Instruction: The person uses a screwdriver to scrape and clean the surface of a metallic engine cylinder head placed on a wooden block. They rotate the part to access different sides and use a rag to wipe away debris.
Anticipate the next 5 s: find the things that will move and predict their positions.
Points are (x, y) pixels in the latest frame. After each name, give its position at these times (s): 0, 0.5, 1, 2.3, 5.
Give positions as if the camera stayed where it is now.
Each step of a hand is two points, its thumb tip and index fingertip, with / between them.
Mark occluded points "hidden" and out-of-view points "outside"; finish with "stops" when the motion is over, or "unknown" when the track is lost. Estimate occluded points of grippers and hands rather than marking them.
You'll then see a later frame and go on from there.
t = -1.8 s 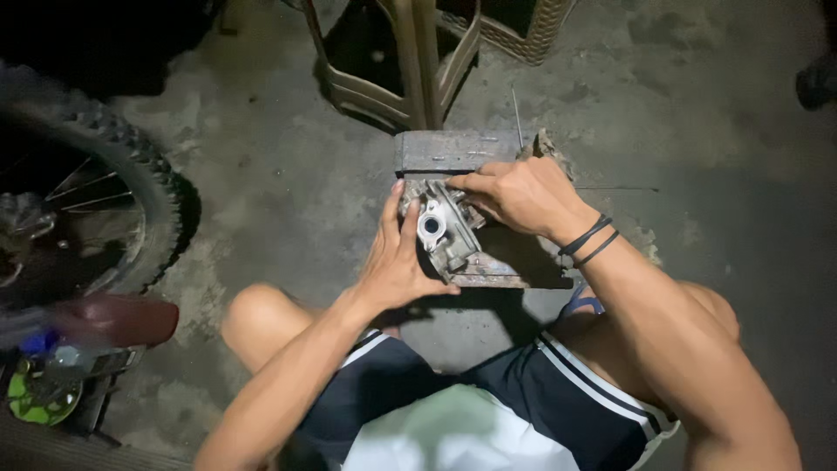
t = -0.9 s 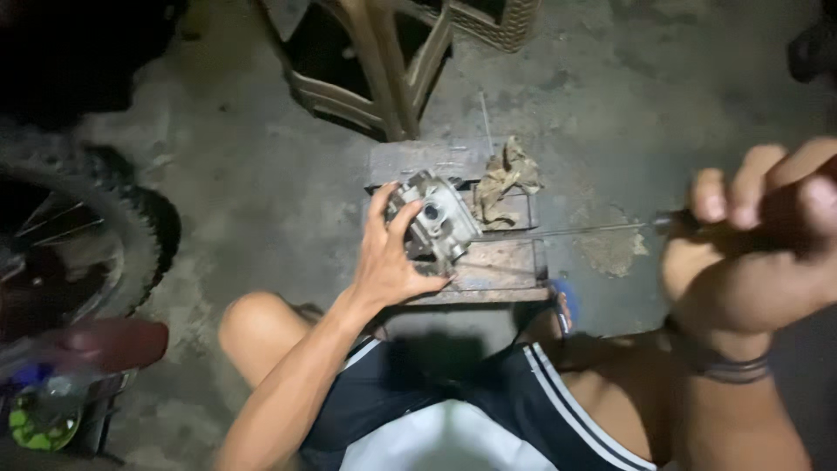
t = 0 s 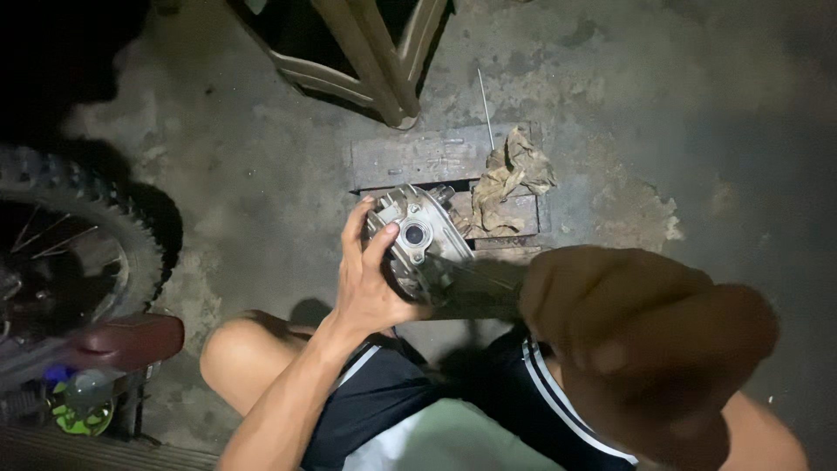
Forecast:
metal engine cylinder head: (420, 242) (419, 242) (420, 239) (422, 210) (420, 213)
long screwdriver with yellow and black handle: (518, 287) (516, 265) (536, 248) (590, 115) (634, 209)
left hand: (443, 300)/(390, 228) (433, 295)/(393, 229) (435, 291)/(392, 224) (447, 276)/(397, 170) (433, 280)/(384, 167)
right hand: (674, 422)/(622, 360) (610, 349)/(555, 348) (585, 247)/(525, 239) (672, 27)/(651, 71) (773, 178)/(761, 163)

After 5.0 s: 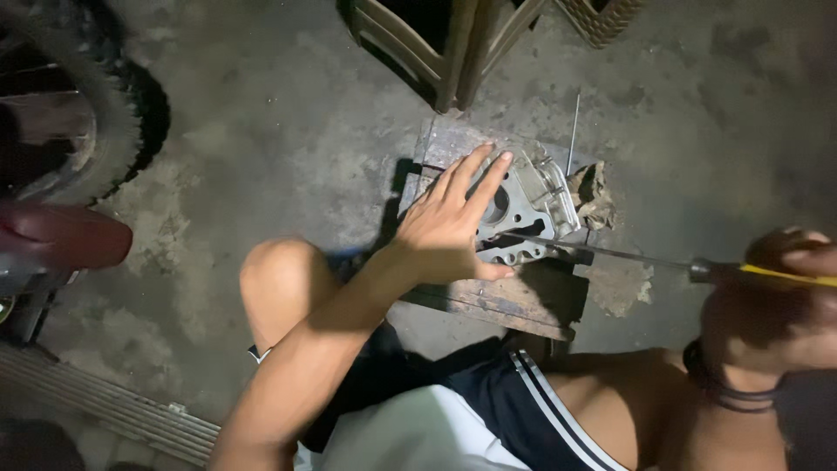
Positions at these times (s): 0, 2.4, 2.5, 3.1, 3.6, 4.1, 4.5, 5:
metal engine cylinder head: (526, 209) (526, 205) (526, 207) (543, 209) (543, 206) (530, 202) (537, 208) (549, 209)
long screwdriver with yellow and black handle: (680, 267) (770, 250) (784, 215) (765, 160) outside (685, 212) (695, 245) (675, 267)
left hand: (511, 276)/(508, 152) (519, 275)/(505, 156) (516, 274)/(505, 155) (558, 280)/(541, 157) (565, 273)/(547, 156) (537, 258)/(508, 140) (545, 283)/(539, 165) (551, 272)/(548, 167)
right hand: (816, 279)/(811, 264) outside (834, 233)/(811, 230) outside outside (725, 239)/(685, 213) (712, 260)/(724, 265) (700, 276)/(719, 283)

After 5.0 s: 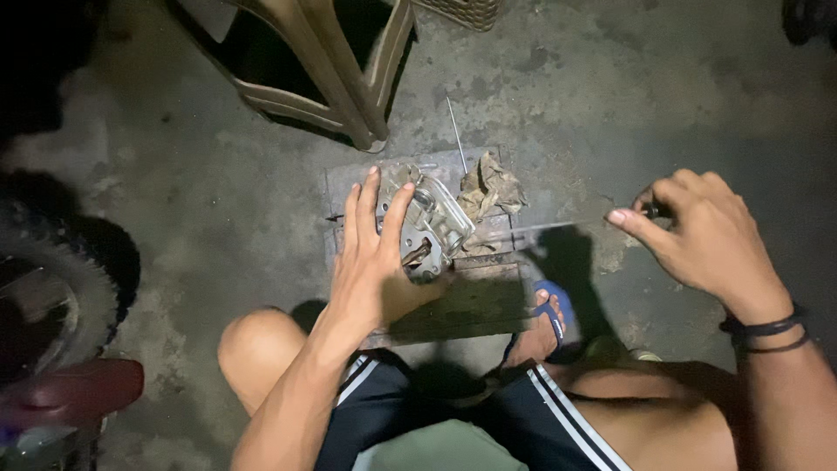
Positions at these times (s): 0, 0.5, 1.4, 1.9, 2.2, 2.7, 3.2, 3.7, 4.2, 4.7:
long screwdriver with yellow and black handle: (595, 221) (592, 206) (581, 222) (582, 217) (580, 219) (587, 209) (567, 225) (564, 225) (573, 222) (567, 223)
right hand: (617, 222)/(643, 220) (604, 208)/(664, 196) (570, 229)/(642, 210) (576, 222)/(646, 203) (573, 226)/(644, 207) (571, 218)/(641, 199) (557, 234)/(614, 212) (554, 232)/(620, 212) (566, 229)/(633, 207) (554, 233)/(615, 208)

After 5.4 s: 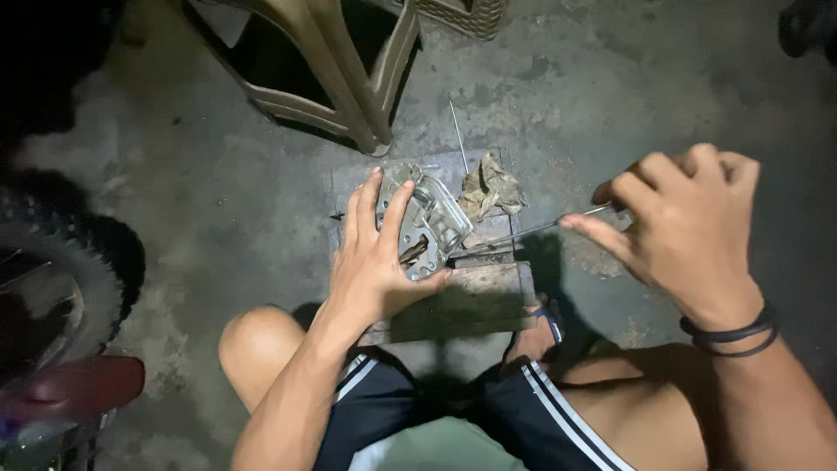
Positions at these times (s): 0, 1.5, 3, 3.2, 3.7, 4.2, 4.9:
right hand: (559, 230)/(619, 201) (563, 226)/(620, 202) (576, 218)/(622, 196) (556, 228)/(609, 205) (569, 223)/(621, 200) stops

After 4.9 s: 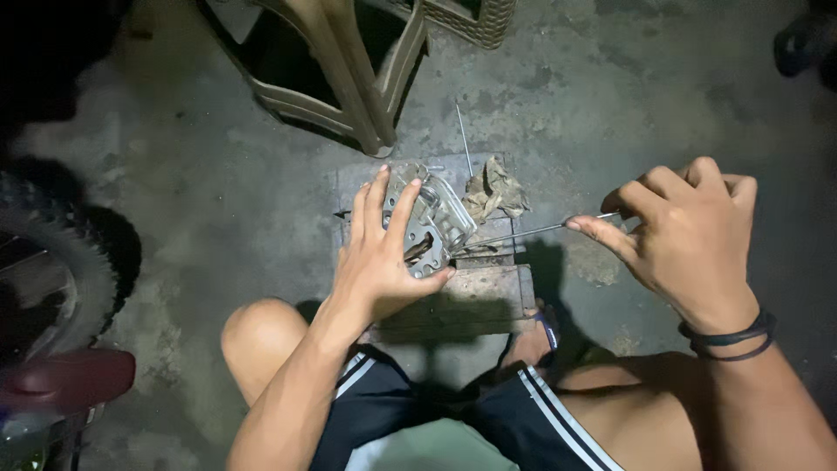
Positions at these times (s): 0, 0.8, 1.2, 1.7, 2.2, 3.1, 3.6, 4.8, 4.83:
long screwdriver with yellow and black handle: (577, 222) (559, 227) (577, 222) (578, 220) (555, 229) (574, 217) (569, 217) (561, 222) (568, 218)
left hand: (448, 275)/(418, 182) (456, 276)/(403, 178) (455, 275)/(405, 178) (453, 277)/(406, 181) (457, 274)/(408, 179) (453, 278)/(407, 180) (443, 278)/(381, 174) (432, 273)/(371, 182) (432, 274)/(372, 183)
right hand: (571, 227)/(627, 211) (552, 240)/(609, 219) (576, 225)/(620, 213) (577, 225)/(623, 209) (543, 233)/(602, 217) (569, 223)/(616, 202) (566, 222)/(605, 201) (556, 233)/(593, 202) (562, 229)/(599, 201)

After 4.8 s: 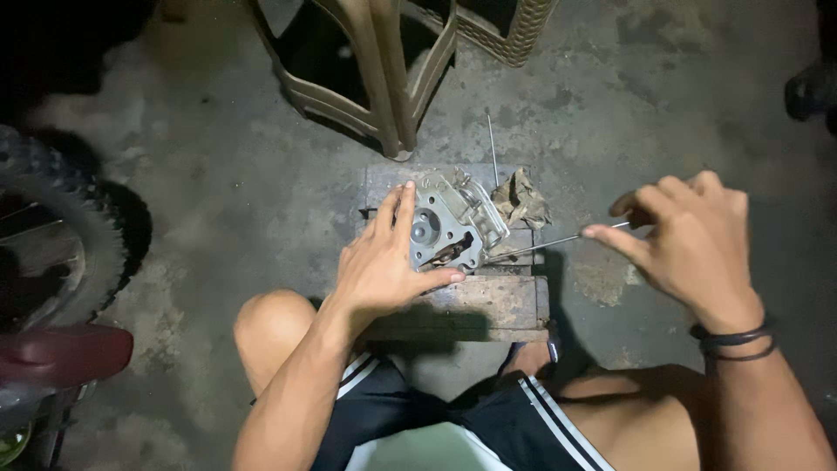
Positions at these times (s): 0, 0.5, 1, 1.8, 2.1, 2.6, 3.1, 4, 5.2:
metal engine cylinder head: (451, 224) (457, 224) (486, 221) (476, 225) (472, 225) (472, 225) (472, 225) (477, 227) (421, 204)
long screwdriver with yellow and black handle: (594, 233) (576, 241) (586, 240) (662, 235) (670, 228) (666, 217) (656, 212) (518, 191) (466, 169)
left hand: (462, 274)/(409, 182) (464, 284)/(417, 181) (488, 274)/(444, 183) (449, 275)/(417, 199) (386, 242)/(412, 187) (323, 203)/(418, 178) (364, 195)/(382, 239) (429, 261)/(408, 213) (372, 222)/(364, 198)
right hand: (588, 243)/(626, 219) (570, 246)/(610, 222) (577, 241)/(616, 224) (668, 224)/(700, 223) (686, 215)/(708, 221) (687, 200)/(705, 212) (676, 198)/(688, 209) (526, 201)/(542, 221) (469, 223)/(481, 208)

